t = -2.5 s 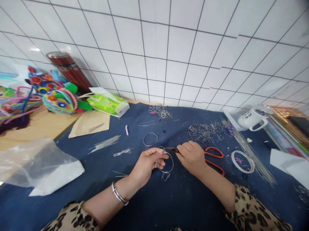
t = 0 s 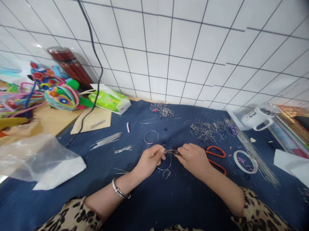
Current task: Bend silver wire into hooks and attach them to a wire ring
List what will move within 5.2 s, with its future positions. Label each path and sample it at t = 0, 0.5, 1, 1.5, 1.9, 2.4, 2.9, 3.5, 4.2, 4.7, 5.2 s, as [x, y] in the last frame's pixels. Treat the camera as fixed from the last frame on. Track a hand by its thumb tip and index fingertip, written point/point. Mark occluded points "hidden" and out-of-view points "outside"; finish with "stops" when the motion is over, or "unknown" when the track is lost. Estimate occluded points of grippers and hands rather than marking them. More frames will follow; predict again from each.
silver wire ring: [163, 160] [163, 161] [162, 162] [161, 163] [160, 163] [160, 164] [161, 163] [163, 162] [161, 164] [160, 165] [160, 167]
left hand: [165, 149]/[165, 157] [165, 149]/[166, 156] [164, 150]/[164, 158] [164, 151]/[164, 158] [164, 151]/[164, 158] [164, 150]/[164, 157] [164, 149]/[165, 156] [164, 153]/[166, 156] stops

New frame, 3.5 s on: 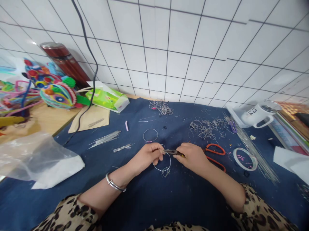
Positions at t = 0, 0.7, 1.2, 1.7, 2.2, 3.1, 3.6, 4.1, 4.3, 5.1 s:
dark needle-nose pliers: [176, 153] [175, 152] [174, 153] [174, 153] [177, 152] [176, 152] [176, 152] [179, 146] [178, 148] [177, 149]
right hand: [176, 155]/[180, 156] [180, 151]/[178, 150] [180, 151]/[177, 150] [179, 152]/[179, 152] [176, 155]/[181, 156] [179, 152]/[180, 152] [177, 153]/[180, 153] [180, 148]/[182, 147] [179, 150]/[181, 149] [178, 151]/[182, 152]

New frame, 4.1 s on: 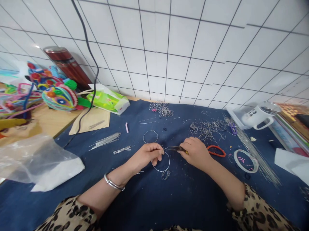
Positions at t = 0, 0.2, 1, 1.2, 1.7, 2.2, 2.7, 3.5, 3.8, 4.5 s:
silver wire ring: [161, 160] [161, 162] [163, 162] [163, 162] [160, 159] [160, 154] stops
dark needle-nose pliers: [179, 148] [178, 150] [177, 151] [177, 151] [177, 151] [173, 156] stops
left hand: [163, 152]/[164, 154] [163, 153]/[164, 155] [166, 154]/[166, 157] [165, 154]/[168, 153] [165, 149]/[165, 149] [160, 144]/[160, 145] stops
right hand: [180, 150]/[182, 149] [179, 152]/[181, 151] [178, 153]/[182, 154] [178, 154]/[182, 155] [177, 154]/[181, 155] [166, 163]/[176, 158] [166, 164]/[175, 160] [166, 165]/[174, 159] [169, 162]/[176, 157] [169, 162]/[176, 156]

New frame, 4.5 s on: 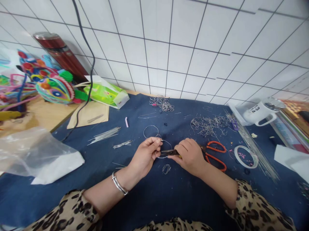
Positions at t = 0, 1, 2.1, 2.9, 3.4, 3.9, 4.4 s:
silver wire ring: [164, 149] [167, 139] [164, 140] [161, 142] [161, 140] stops
dark needle-nose pliers: [173, 152] [178, 124] [177, 133] [177, 131] [177, 133] stops
left hand: [161, 140]/[161, 141] [168, 129]/[168, 132] [166, 130]/[165, 135] [166, 133]/[165, 135] [165, 130]/[164, 134] [164, 130]/[164, 134] [166, 132]/[167, 136]
right hand: [170, 157]/[177, 152] [171, 126]/[175, 125] [175, 136]/[178, 136] [177, 134]/[182, 134] [176, 137]/[182, 138] stops

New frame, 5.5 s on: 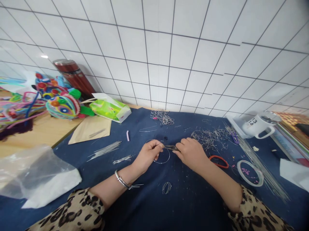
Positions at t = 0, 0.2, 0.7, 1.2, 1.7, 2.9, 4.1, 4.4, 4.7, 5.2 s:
dark needle-nose pliers: [175, 148] [175, 148] [176, 150] [176, 150] [177, 151] [176, 153] stops
right hand: [175, 151]/[180, 150] [175, 151]/[179, 150] [175, 154]/[180, 153] [176, 154]/[181, 152] [177, 154]/[181, 154] [175, 156]/[182, 158] [174, 158]/[179, 157] stops

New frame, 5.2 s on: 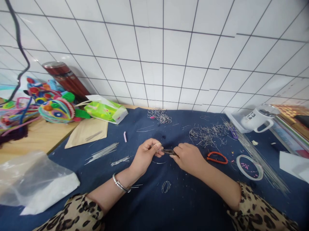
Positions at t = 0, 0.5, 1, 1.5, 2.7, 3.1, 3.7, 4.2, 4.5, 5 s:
silver wire ring: [159, 156] [159, 156] [159, 157] [160, 160] [162, 158] [162, 158] [161, 151] [163, 152] [161, 157] [166, 163]
dark needle-nose pliers: [173, 152] [173, 151] [173, 152] [174, 152] [175, 151] [175, 151] [176, 150] [175, 152] [177, 151] [178, 147]
left hand: [161, 144]/[161, 146] [161, 144]/[161, 147] [161, 144]/[161, 147] [163, 146]/[164, 148] [162, 146]/[165, 144] [164, 148]/[165, 146] [157, 141]/[157, 142] [158, 142]/[158, 144] [161, 145]/[161, 147] [165, 149]/[164, 152]
right hand: [172, 156]/[177, 155] [173, 155]/[178, 154] [172, 156]/[177, 155] [173, 156]/[178, 156] [173, 154]/[180, 157] [174, 154]/[179, 155] [167, 157]/[175, 151] [167, 161]/[174, 153] [169, 161]/[175, 153] [173, 151]/[177, 151]

